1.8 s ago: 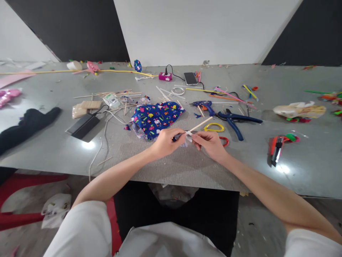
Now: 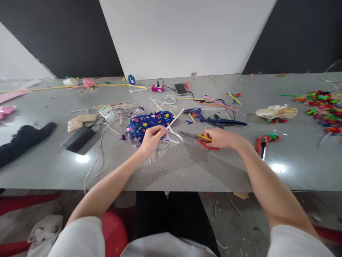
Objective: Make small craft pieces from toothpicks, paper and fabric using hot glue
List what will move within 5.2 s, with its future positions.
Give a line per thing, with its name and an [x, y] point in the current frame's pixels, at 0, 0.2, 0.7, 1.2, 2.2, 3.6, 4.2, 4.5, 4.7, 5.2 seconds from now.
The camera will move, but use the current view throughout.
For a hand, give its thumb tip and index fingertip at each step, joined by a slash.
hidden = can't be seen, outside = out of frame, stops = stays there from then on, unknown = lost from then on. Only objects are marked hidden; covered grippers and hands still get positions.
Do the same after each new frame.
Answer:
wooden stick with blue patterned fabric piece: [169, 126] [170, 127] [169, 129] [173, 135] [171, 133] [169, 127] [170, 128] [181, 138] [181, 139] [183, 142]
thin white tape roll: [174, 138] [174, 139] [171, 139] [177, 148] [173, 150] [206, 127] stops
scissors with yellow and red handles: [199, 138] [200, 131] [199, 137] [196, 141] [194, 143] [216, 119] [190, 136] stops
left hand: [167, 129]/[167, 135] [168, 129]/[167, 136] [166, 130]/[164, 137] [170, 136]/[167, 142] [169, 134]/[165, 140] [168, 130]/[166, 136] [166, 132]/[167, 137] [175, 143]/[174, 145] [176, 143]/[174, 146] [179, 146]/[175, 147]
right hand: [203, 145]/[208, 141] [203, 137]/[207, 136] [195, 148]/[200, 136] [192, 149]/[199, 142] [193, 147]/[202, 147] [207, 119]/[215, 125] [193, 136]/[194, 135] [183, 144]/[182, 146] [187, 145]/[181, 149] [187, 139]/[189, 147]

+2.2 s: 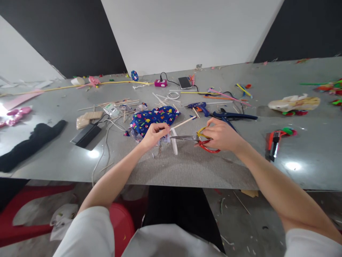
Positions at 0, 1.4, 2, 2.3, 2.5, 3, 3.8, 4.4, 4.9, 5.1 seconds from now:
wooden stick with blue patterned fabric piece: [173, 128] [171, 123] [172, 123] [183, 133] [183, 134] [186, 137] [184, 142] [181, 134] stops
thin white tape roll: [175, 145] [210, 121] stops
scissors with yellow and red handles: [197, 138] [221, 112] [193, 131] stops
left hand: [170, 129]/[167, 135] [170, 125]/[168, 132] [168, 128]/[169, 132] [177, 138]/[177, 141] [178, 138]/[177, 142] [182, 141]/[178, 143] [182, 144]/[180, 145] [177, 138]/[177, 140] [176, 135]/[176, 138] [176, 135]/[176, 138]
right hand: [197, 142]/[206, 142] [212, 113]/[221, 120] [196, 131]/[198, 130] [185, 139]/[185, 142] [189, 140]/[184, 145] [190, 135]/[192, 143] [185, 139]/[184, 139] [185, 141]/[182, 141] [186, 138]/[183, 139] [187, 139]/[182, 137]

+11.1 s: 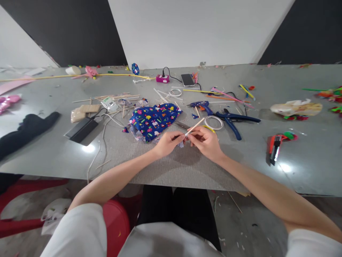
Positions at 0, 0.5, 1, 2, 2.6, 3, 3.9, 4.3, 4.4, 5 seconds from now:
left hand: [187, 136]/[186, 143] [187, 136]/[184, 144] [187, 137]/[184, 144] [185, 138]/[186, 141] [186, 138]/[186, 139] [186, 137]/[186, 139] [186, 136]/[185, 141] [187, 137]/[185, 136] stops

